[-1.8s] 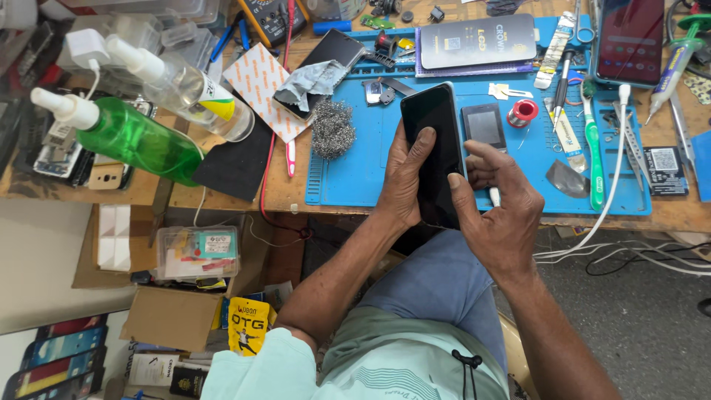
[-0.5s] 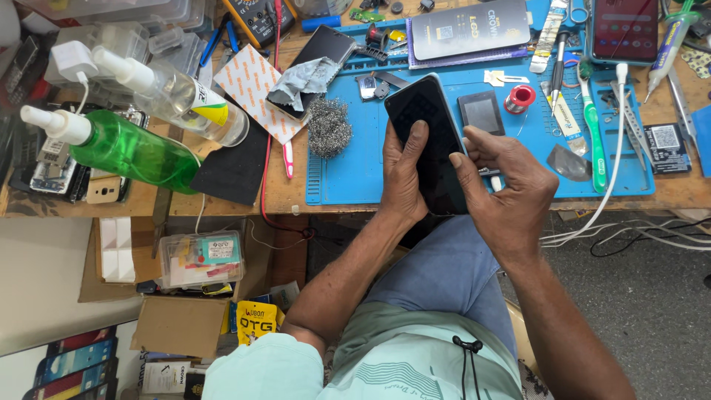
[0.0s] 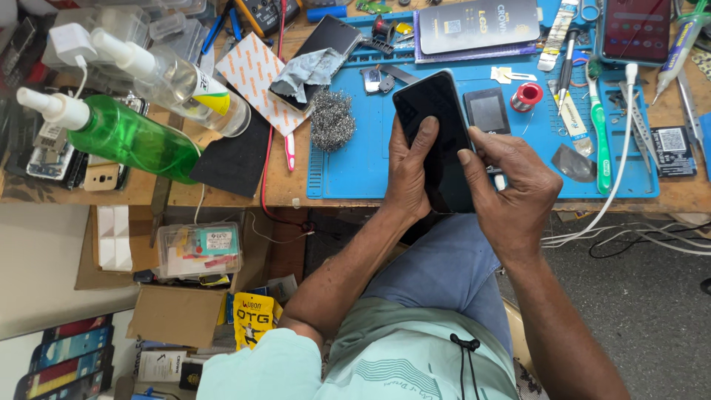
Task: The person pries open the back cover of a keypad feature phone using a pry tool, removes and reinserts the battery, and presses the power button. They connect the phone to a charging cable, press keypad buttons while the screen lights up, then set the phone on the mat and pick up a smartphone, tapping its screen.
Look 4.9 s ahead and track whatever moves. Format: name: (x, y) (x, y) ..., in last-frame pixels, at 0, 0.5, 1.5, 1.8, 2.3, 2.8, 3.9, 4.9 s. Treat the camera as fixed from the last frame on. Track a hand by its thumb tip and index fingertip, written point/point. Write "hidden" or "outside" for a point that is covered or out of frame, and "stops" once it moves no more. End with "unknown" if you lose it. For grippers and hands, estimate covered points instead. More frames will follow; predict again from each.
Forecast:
teal-edged smartphone with child wallpaper: (438, 142) (444, 139) (453, 139) (456, 139) (432, 126) (422, 107) (442, 46) (446, 48)
left hand: (428, 124)/(427, 99) (397, 119)/(439, 106) (409, 114)/(447, 101) (412, 110)/(456, 101) (396, 90)/(434, 81) (383, 65)/(441, 56) (397, 7)/outside (400, 8)/outside
right hand: (461, 152)/(473, 128) (470, 150)/(487, 127) (483, 148)/(495, 128) (501, 154)/(509, 128) (437, 200)/(436, 169) (487, 141)/(497, 98) (446, 133)/(450, 103) (467, 131)/(494, 64)

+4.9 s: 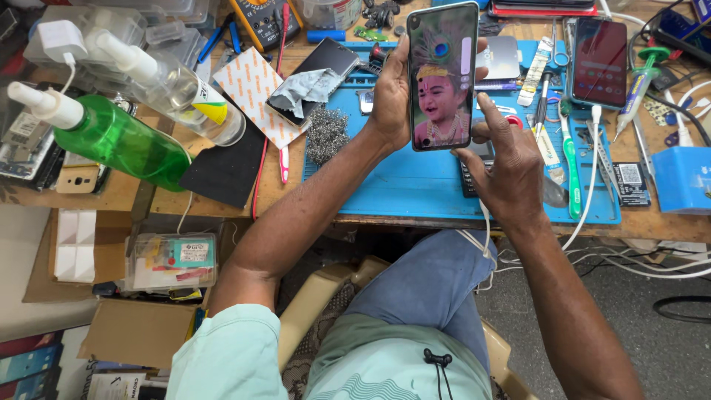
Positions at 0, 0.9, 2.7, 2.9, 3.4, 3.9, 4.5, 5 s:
teal-edged smartphone with child wallpaper: (442, 77) outside hidden (457, 11) stops
black smartphone with pale gold edges: (317, 78) (317, 78) (317, 78) (317, 78) (317, 78) (331, 73) (337, 66) (376, 127)
crumpled light blue-grey cloth: (304, 90) (304, 90) (304, 90) (304, 90) (286, 42) (244, 39) stops
left hand: (400, 36)/(463, 32) outside unknown
right hand: (456, 154)/(484, 95) (521, 151)/(559, 129) (515, 152)/(536, 130) (518, 151)/(539, 135) (518, 157)/(538, 141) (519, 156)/(535, 141) (517, 151)/(539, 131) (516, 152)/(537, 135)

